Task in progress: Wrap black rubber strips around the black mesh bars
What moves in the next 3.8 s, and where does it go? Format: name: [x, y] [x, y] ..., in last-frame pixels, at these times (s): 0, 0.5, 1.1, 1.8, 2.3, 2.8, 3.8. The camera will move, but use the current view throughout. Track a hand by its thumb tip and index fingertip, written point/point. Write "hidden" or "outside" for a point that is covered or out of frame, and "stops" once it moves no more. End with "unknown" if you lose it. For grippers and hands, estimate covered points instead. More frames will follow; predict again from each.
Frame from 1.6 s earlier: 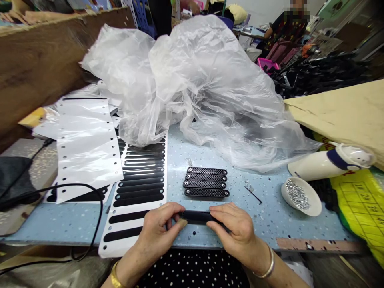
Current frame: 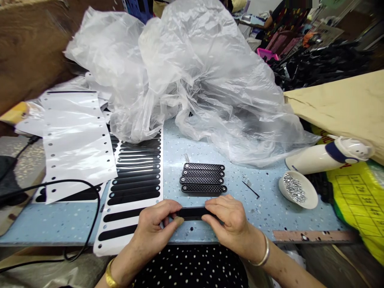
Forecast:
right hand: [206, 214]/[201, 213] [203, 214]/[203, 213] [204, 215]/[203, 214] [205, 215]/[202, 215] [205, 215]/[202, 215] [204, 218]/[203, 215] [225, 217]/[224, 205]

